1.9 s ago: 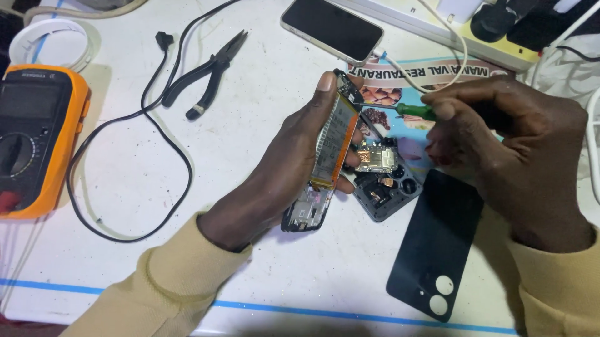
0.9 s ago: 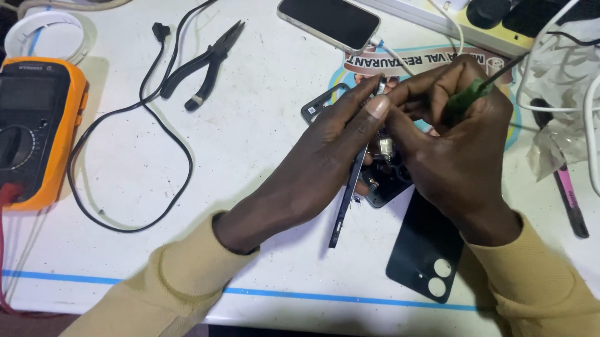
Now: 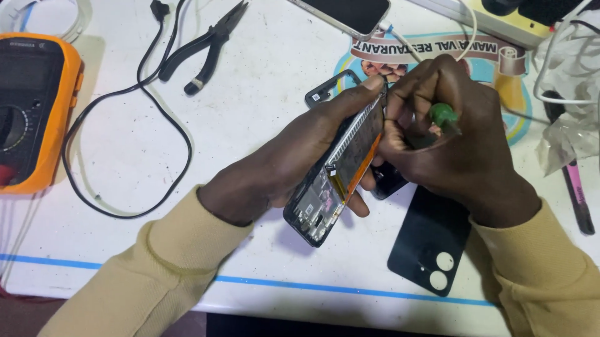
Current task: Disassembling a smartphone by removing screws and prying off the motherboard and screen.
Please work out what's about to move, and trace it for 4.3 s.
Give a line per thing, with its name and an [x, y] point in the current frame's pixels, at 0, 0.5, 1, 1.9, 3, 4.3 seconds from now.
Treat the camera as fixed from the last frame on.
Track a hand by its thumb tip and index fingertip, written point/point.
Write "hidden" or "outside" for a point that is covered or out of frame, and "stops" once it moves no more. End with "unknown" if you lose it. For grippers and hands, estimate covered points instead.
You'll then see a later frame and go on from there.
opened smartphone chassis with battery: [343, 163] [350, 149] [363, 159] [339, 147] [341, 156] [319, 131]
green-handled screwdriver: [444, 117] [473, 93] [462, 86] [481, 87] [469, 113] [499, 60]
left hand: [380, 78]/[394, 145] [382, 73]/[394, 102] [399, 86]/[417, 70] [371, 60]/[389, 114] [374, 58]/[398, 129] [353, 94]/[369, 54]
right hand: [386, 121]/[405, 109] [383, 98]/[444, 109] [380, 93]/[415, 101] [377, 96]/[443, 109] [388, 98]/[437, 122] [490, 69]/[484, 56]

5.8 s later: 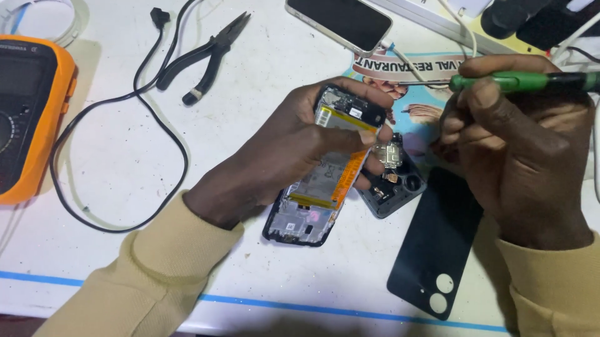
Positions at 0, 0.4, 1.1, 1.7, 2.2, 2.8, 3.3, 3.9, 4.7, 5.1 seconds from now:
opened smartphone chassis with battery: [324, 168] [334, 192] [338, 200] [336, 182] [345, 178] [346, 179] [343, 185] [343, 190] stops
green-handled screwdriver: [497, 82] [488, 90] [456, 90] [490, 79] [497, 120] [462, 164] [456, 163] [452, 175] [421, 188] [419, 196]
small black speaker module with white label: [362, 113] [384, 150] [386, 160] [375, 130] [384, 126] hidden hidden hidden hidden hidden
left hand: [384, 139]/[392, 109] [406, 170]/[408, 152] [396, 173]/[403, 163] [384, 167]/[392, 126] [398, 163]/[406, 115] [398, 167]/[418, 102] [401, 164]/[413, 109] [404, 157]/[416, 100] [379, 169]/[410, 105] [375, 170]/[410, 101]
right hand: [476, 86]/[468, 69] [445, 96]/[461, 78] [422, 97]/[431, 91] [468, 69]/[456, 77] [444, 113]/[472, 104] [408, 143]/[432, 135] [405, 139]/[422, 131] [394, 143]/[389, 153] [375, 152]/[397, 150] [373, 152]/[389, 152]

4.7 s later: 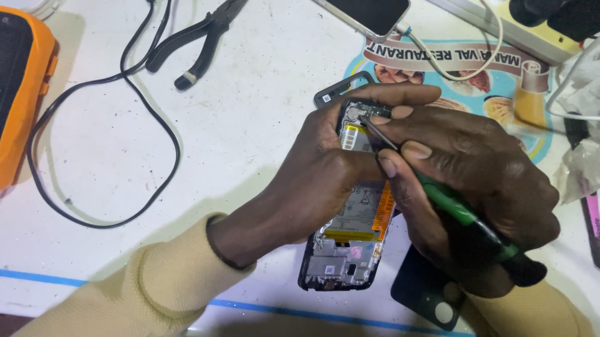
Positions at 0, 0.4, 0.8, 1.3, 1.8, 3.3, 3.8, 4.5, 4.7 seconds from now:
opened smartphone chassis with battery: [356, 197] [354, 194] [359, 206] [353, 209] [356, 208] [339, 233] [334, 231] [334, 237] [334, 245]
green-handled screwdriver: [442, 197] [439, 205] [452, 197] [492, 203] [496, 189] [548, 117] [547, 106] [494, 110] [470, 110]
left hand: [394, 172]/[433, 98] [389, 172]/[434, 94] [411, 185]/[429, 147] [412, 199]/[451, 115] [410, 195]/[437, 124] [404, 230]/[439, 198] [420, 206]/[430, 201] [418, 201]/[414, 203] [418, 214]/[406, 225]
right hand: [389, 152]/[417, 152] [387, 152]/[406, 153] [428, 182]/[414, 150] [428, 168]/[408, 145] [444, 173]/[430, 138] [475, 92]/[510, 79] [501, 118]/[457, 121] [428, 139]/[428, 141] [421, 140]/[420, 156]

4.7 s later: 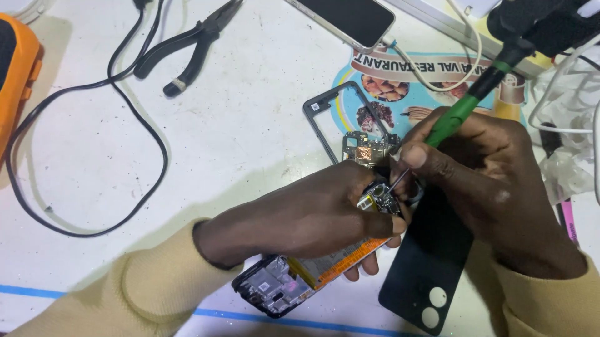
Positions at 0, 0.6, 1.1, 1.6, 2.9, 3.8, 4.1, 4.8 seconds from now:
opened smartphone chassis with battery: [323, 253] [335, 232] [337, 242] [338, 242] [351, 205] [352, 204] [354, 206] [352, 214]
green-handled screwdriver: [452, 122] [518, 119] [497, 132] [498, 142] outside [488, 189] [481, 195] [545, 139]
left hand: [404, 222]/[394, 232] [382, 215]/[410, 176] [370, 224]/[468, 149] [369, 215]/[409, 153] [399, 190]/[416, 132] [398, 175]/[397, 113] [401, 180]/[397, 120] [411, 183]/[404, 152]
right hand: [406, 150]/[406, 165] [386, 168]/[473, 170] [376, 166]/[440, 156] [368, 157]/[421, 149] [560, 134]/[498, 116] [415, 156]/[442, 153] [396, 159]/[401, 170] [478, 118]/[495, 126]

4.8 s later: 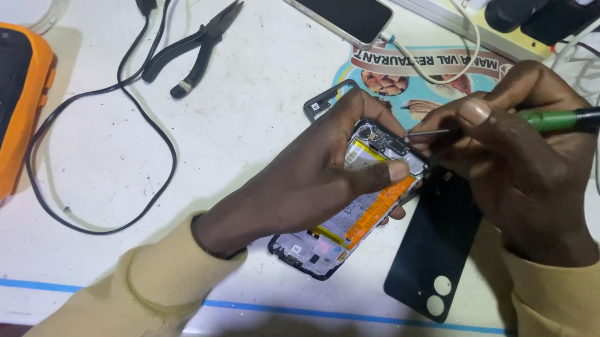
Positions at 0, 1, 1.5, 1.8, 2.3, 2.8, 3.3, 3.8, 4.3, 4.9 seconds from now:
opened smartphone chassis with battery: [351, 200] [361, 209] [359, 194] [357, 197] [349, 191] [347, 193] [344, 189] [341, 194] stops
green-handled screwdriver: [534, 122] [509, 114] [519, 151] [521, 163] [510, 159] [498, 141] [490, 137] [478, 173] [463, 200] [472, 200]
left hand: [405, 168]/[399, 139] [418, 185]/[415, 149] [405, 148]/[397, 119] [404, 146]/[394, 116] [396, 140]/[383, 116] [393, 144]/[377, 118] [390, 161]/[375, 115] [388, 168]/[376, 113] [369, 185]/[370, 110] [368, 187]/[370, 113]
right hand: [470, 105]/[487, 112] [462, 115]/[480, 136] [450, 134]/[486, 120] [449, 139]/[472, 140] [426, 138]/[439, 139] [432, 137]/[445, 128] [422, 136]/[456, 114] [403, 150]/[411, 151] [430, 197]/[410, 156] [432, 195]/[412, 159]

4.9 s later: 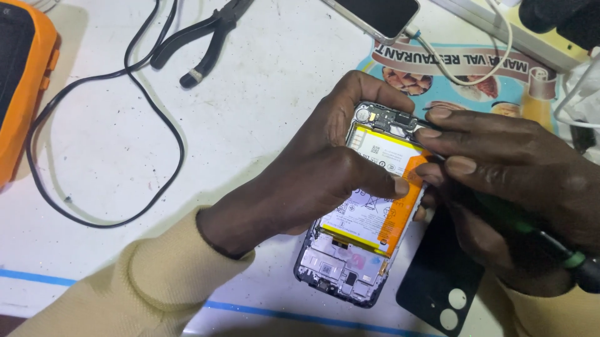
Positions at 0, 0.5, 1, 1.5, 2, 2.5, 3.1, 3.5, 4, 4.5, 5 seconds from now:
opened smartphone chassis with battery: [365, 204] [366, 206] [375, 211] [382, 199] [389, 201] [384, 195] [383, 193] [378, 166] [452, 119] [438, 78] [400, 39]
green-handled screwdriver: [506, 213] [512, 214] [549, 203] [566, 185] [573, 192] [551, 170] [543, 158] [562, 141] [571, 97] outside [564, 152]
left hand: [398, 195]/[401, 113] [403, 190]/[403, 106] [411, 206]/[430, 118] [444, 179]/[435, 116] [445, 180]/[435, 116] [432, 174]/[427, 111] [433, 177]/[425, 115] [423, 134]/[410, 70] [361, 31]/[432, 90] [393, 46]/[455, 48] [389, 73]/[383, 39]
right hand: [458, 204]/[442, 165] [476, 229]/[450, 160] [472, 155]/[478, 146] [507, 162]/[522, 148] [491, 155]/[524, 147] [489, 158]/[502, 142] [488, 145]/[512, 139] [523, 99]/[514, 103] [519, 108]/[535, 79] [553, 72]/[537, 70] [504, 130]/[502, 105]

